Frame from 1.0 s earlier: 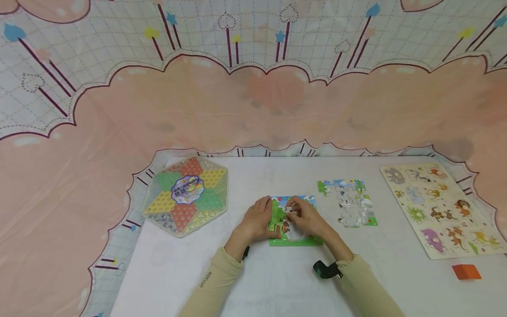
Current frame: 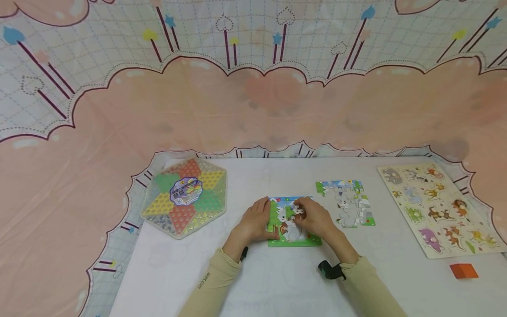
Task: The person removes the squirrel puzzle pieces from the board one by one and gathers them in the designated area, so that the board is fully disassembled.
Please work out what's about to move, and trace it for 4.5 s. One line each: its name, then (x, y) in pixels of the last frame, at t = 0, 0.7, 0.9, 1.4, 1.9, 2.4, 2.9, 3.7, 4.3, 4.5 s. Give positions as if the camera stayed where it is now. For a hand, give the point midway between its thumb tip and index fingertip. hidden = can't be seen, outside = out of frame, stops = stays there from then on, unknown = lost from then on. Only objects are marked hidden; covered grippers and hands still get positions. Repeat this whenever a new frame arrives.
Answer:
green and white jigsaw piece with squirrel paw: (293, 211) (297, 211) (298, 210) (303, 209) (310, 207) (317, 204) (323, 203) (327, 203) stops
right hand: (289, 213) (292, 213) (293, 213) (298, 210) (306, 208) (312, 206) (318, 205) (321, 205) stops

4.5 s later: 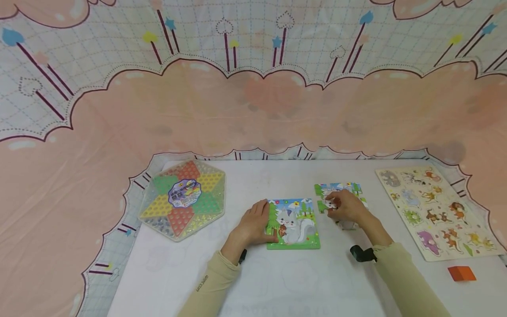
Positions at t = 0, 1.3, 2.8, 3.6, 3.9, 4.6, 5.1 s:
right hand: (321, 208) (320, 208) (308, 213) (278, 236) (278, 238) (278, 233) (279, 229)

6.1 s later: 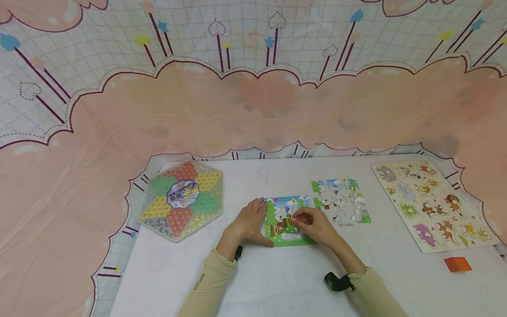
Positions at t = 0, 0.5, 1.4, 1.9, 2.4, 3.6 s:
green corner jigsaw piece with tree stump: (287, 225) (292, 224) (301, 221) (304, 220) (308, 218) (312, 218)
right hand: (287, 222) (291, 221) (299, 217) (303, 216) (306, 215) (311, 214)

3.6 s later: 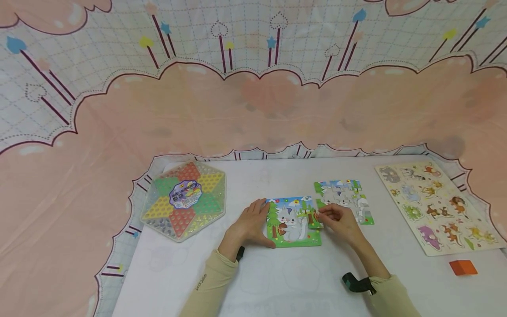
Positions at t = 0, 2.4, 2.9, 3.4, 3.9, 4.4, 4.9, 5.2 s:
green corner jigsaw piece with tree stump: (314, 219) (323, 218) stops
right hand: (314, 215) (323, 213) (326, 213) stops

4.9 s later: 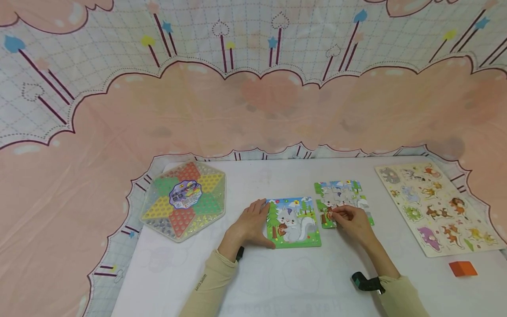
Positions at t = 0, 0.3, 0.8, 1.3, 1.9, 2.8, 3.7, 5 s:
right hand: (327, 213) (328, 214) (329, 216) (327, 218) (324, 222) (338, 222) (343, 222) unknown

